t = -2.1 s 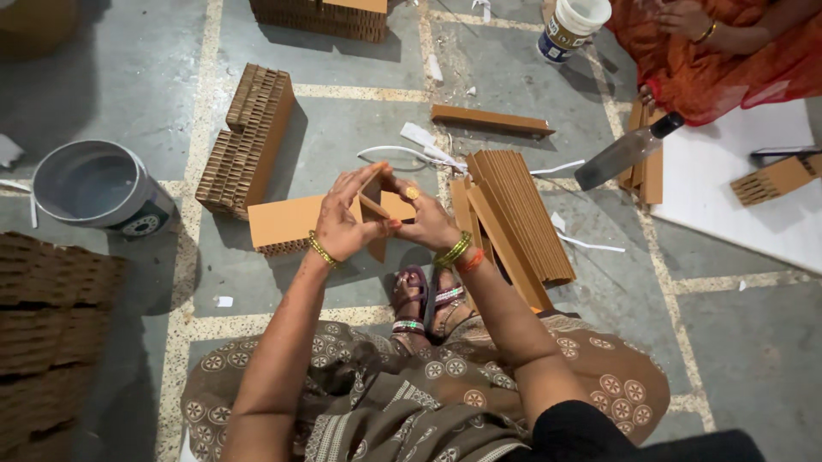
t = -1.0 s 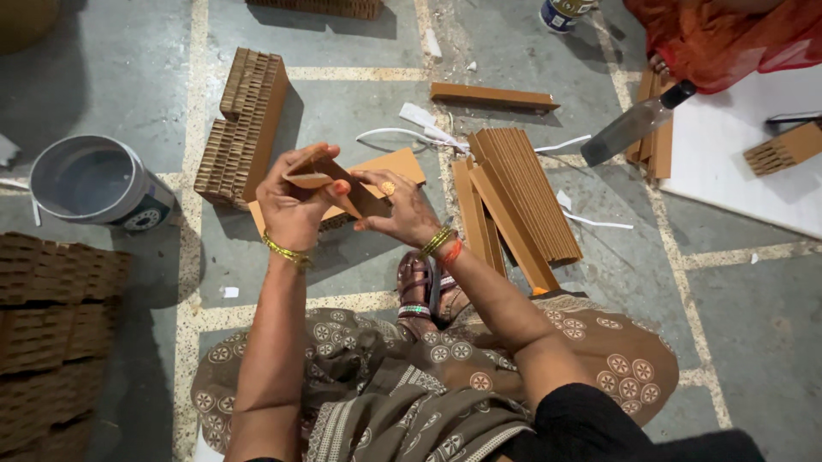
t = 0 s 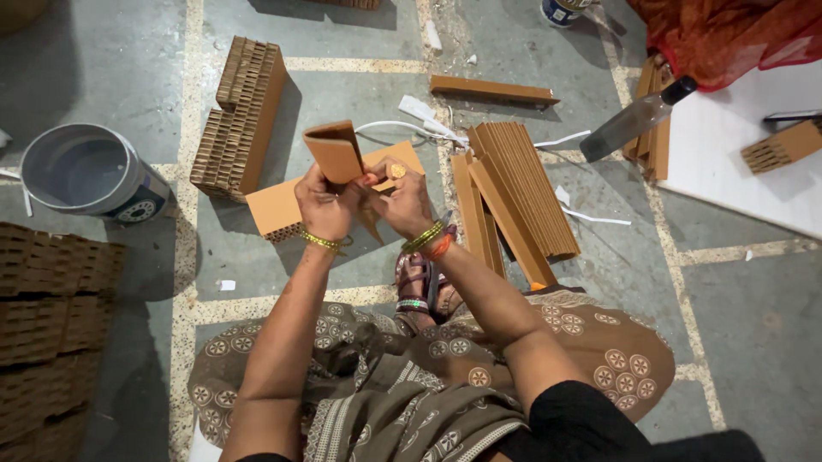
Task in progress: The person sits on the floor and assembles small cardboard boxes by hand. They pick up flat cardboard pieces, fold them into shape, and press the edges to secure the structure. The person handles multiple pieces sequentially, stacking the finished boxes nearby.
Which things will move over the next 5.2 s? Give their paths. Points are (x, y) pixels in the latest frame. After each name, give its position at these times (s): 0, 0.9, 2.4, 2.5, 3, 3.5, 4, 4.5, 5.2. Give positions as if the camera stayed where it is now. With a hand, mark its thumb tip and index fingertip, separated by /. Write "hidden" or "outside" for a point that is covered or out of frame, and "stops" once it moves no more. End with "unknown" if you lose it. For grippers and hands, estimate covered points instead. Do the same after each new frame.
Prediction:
brown L-shaped cardboard edge strip: (344, 167) (325, 126) (335, 101) (320, 99) (296, 104) (332, 99) (292, 114) (305, 132) (325, 145)
left hand: (362, 172)/(354, 164) (376, 176)/(363, 160) (376, 175)/(365, 161) (367, 173)/(355, 156) (367, 179)/(353, 147) (381, 181)/(376, 163) (360, 167)/(353, 142) (354, 171)/(344, 134) (358, 170)/(347, 147)
right hand: (362, 186)/(365, 169) (370, 185)/(375, 162) (373, 192)/(377, 179) (373, 203)/(374, 170) (373, 209)/(378, 176) (383, 201)/(391, 190) (371, 201)/(375, 173) (377, 205)/(380, 184) (361, 197)/(371, 181)

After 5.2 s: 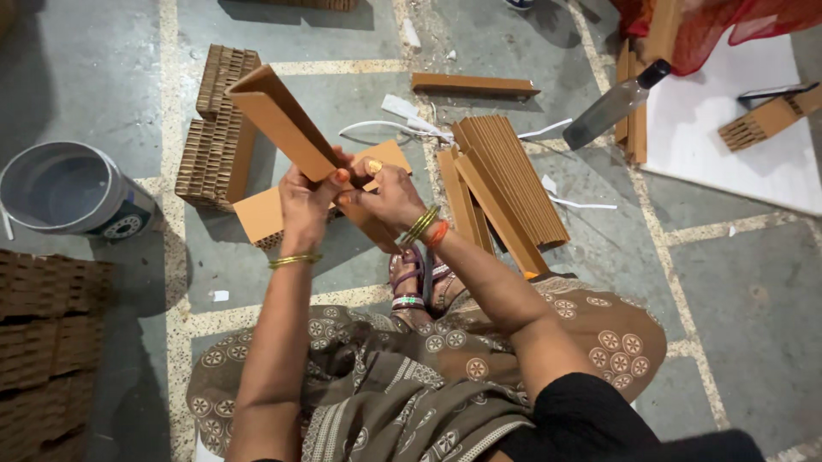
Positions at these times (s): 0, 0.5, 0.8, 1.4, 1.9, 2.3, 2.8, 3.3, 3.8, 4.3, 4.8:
brown L-shaped cardboard edge strip: (308, 148) (298, 174) (307, 168) (304, 182) (315, 171) (354, 149) (367, 158) (361, 169) (355, 179) (337, 199) (324, 222)
left hand: (343, 171)/(331, 149) (332, 178)/(323, 167) (325, 179)/(310, 147) (310, 173)/(300, 164) (151, 160)/(149, 136) (198, 154)/(187, 134) (254, 209)/(230, 174) (240, 229)/(224, 202) (241, 238)/(229, 216) (251, 244)/(245, 234) (266, 259)/(230, 248)
right hand: (347, 198)/(357, 182) (330, 196)/(344, 175) (339, 208)/(346, 183) (326, 207)/(330, 173) (433, 197)/(430, 151) (473, 139)/(480, 110) (490, 118)/(493, 106) (474, 145)/(492, 97) (465, 153)/(473, 114) (428, 174)/(435, 141) (399, 202)/(403, 176)

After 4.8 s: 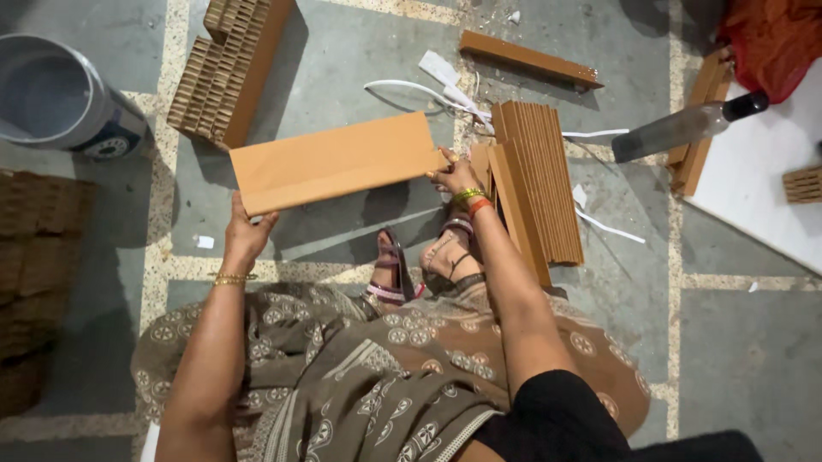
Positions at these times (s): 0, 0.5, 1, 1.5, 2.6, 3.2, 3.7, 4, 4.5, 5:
brown L-shaped cardboard edge strip: (344, 182) (347, 180) (343, 177) (340, 172) (335, 218) (340, 228) (335, 234) (334, 231) (328, 229) (335, 216)
honeycomb cardboard block with smooth tan face: (334, 159) (337, 154) (330, 154) (331, 142) (327, 193) (336, 212) (338, 207) (335, 210) (330, 204) (330, 196)
left hand: (275, 212)/(239, 191) (277, 218)/(232, 186) (275, 208)/(226, 174) (295, 221)/(276, 144) (274, 252)/(267, 187) (285, 261)/(269, 197) (291, 263)/(267, 209) (290, 259)/(268, 202) (335, 233)/(319, 183) (334, 223)/(328, 174)
right hand: (429, 176)/(441, 146) (427, 174)/(437, 143) (417, 184)/(398, 125) (413, 178)/(381, 115) (398, 216)/(379, 163) (401, 226)/(378, 173) (396, 234)/(367, 189) (392, 232)/(367, 186) (345, 244)/(329, 191) (350, 236)/(336, 185)

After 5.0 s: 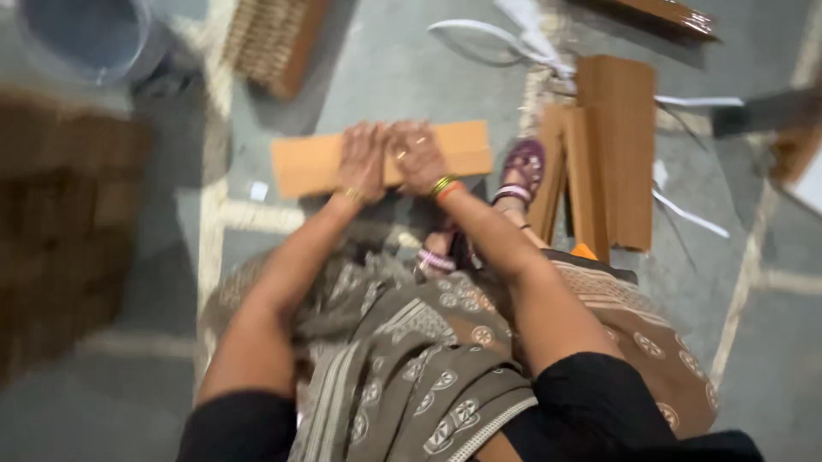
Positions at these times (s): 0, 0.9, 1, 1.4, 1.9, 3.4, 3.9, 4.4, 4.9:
brown L-shaped cardboard edge strip: (383, 169) (378, 171) (384, 169) (386, 160) (383, 162) (366, 203) (368, 198) (369, 215) (370, 183)
honeycomb cardboard block with smooth tan face: (380, 155) (377, 152) (383, 152) (387, 144) (384, 146) (363, 187) (369, 182) (369, 200) (370, 167)
left hand: (381, 178)/(378, 123) (298, 189)/(263, 137) (286, 181)/(264, 131) (307, 181)/(275, 138) (301, 180)/(276, 135) (372, 186)/(372, 155) (373, 183)/(375, 158) (290, 186)/(292, 169) (334, 155)/(332, 135)
right hand: (397, 191)/(386, 134) (451, 159)/(478, 117) (460, 153)/(487, 111) (471, 140)/(502, 105) (464, 140)/(490, 113) (374, 178)/(378, 153) (377, 176)/(382, 153) (436, 176)/(444, 151) (396, 155)/(403, 136)

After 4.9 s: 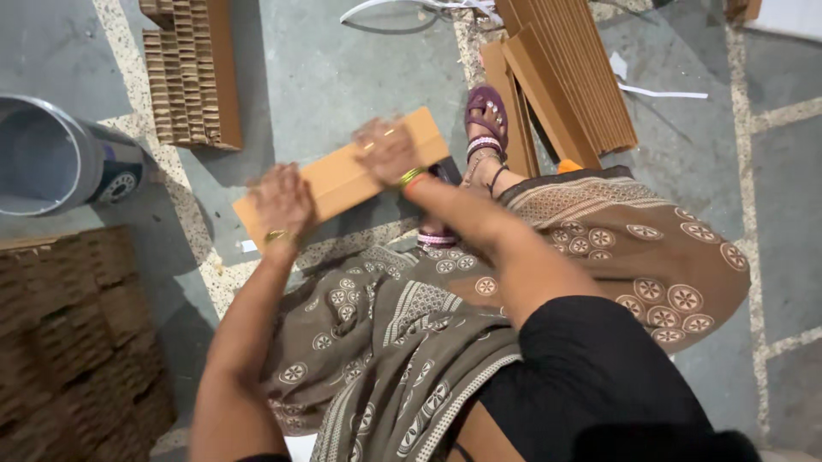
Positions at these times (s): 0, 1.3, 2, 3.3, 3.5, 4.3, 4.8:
brown L-shaped cardboard edge strip: (347, 191) (347, 191) (341, 200) (324, 204) (325, 199) (333, 203) (327, 187)
honeycomb cardboard block with smooth tan face: (340, 177) (341, 184) (349, 220) (334, 220) (335, 214) (344, 222) (336, 206)
left hand: (303, 180)/(293, 164) (276, 241)/(224, 215) (244, 213)/(239, 216) (325, 170)/(322, 174) (327, 166)/(324, 170) (246, 221)/(256, 226) (279, 182)/(274, 193)
right hand: (359, 155)/(357, 135) (425, 120)/(428, 126) (387, 122)/(398, 122) (328, 172)/(335, 168) (329, 167)/(337, 166) (388, 134)/(387, 134) (358, 143)/(367, 147)

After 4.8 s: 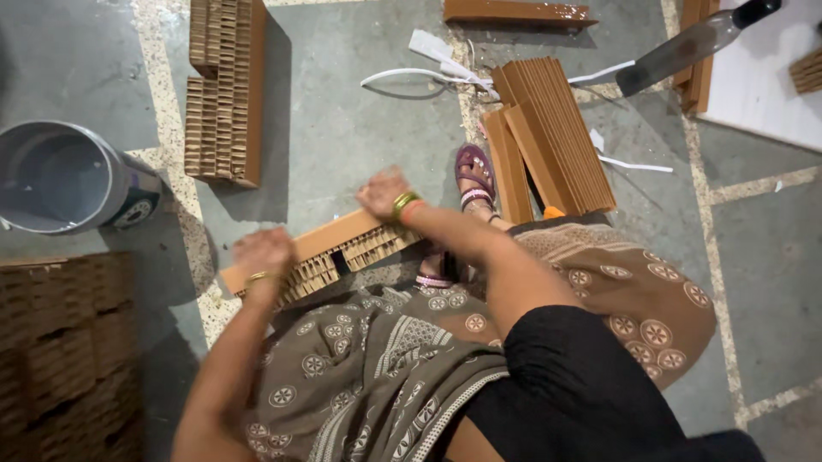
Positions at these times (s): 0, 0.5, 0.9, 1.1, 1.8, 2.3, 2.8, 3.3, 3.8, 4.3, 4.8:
brown L-shaped cardboard edge strip: (326, 237) (327, 246) (323, 235) (322, 251) (323, 234) (329, 246) (333, 243) (335, 261) (331, 242) stops
honeycomb cardboard block with smooth tan face: (334, 255) (335, 262) (329, 252) (333, 270) (331, 252) (337, 261) (341, 261) (343, 278) (340, 258) stops
left hand: (282, 231)/(274, 240) (328, 219)/(325, 230) (303, 215)/(300, 223) (240, 256)/(247, 262) (255, 239)/(251, 249) (325, 224)/(322, 230) (295, 234)/(293, 244) (247, 273)/(255, 280) (322, 216)/(319, 226) (334, 211)/(332, 222) (242, 258)/(247, 265)
right hand: (360, 198)/(367, 202) (335, 221)/(342, 223) (344, 199)/(356, 203) (378, 193)/(385, 197) (365, 188)/(378, 197) (330, 221)/(341, 223) (354, 206)/(365, 213) (388, 203)/(392, 206) (337, 212)/(349, 212) (339, 208)/(351, 213) (388, 188)/(394, 192)

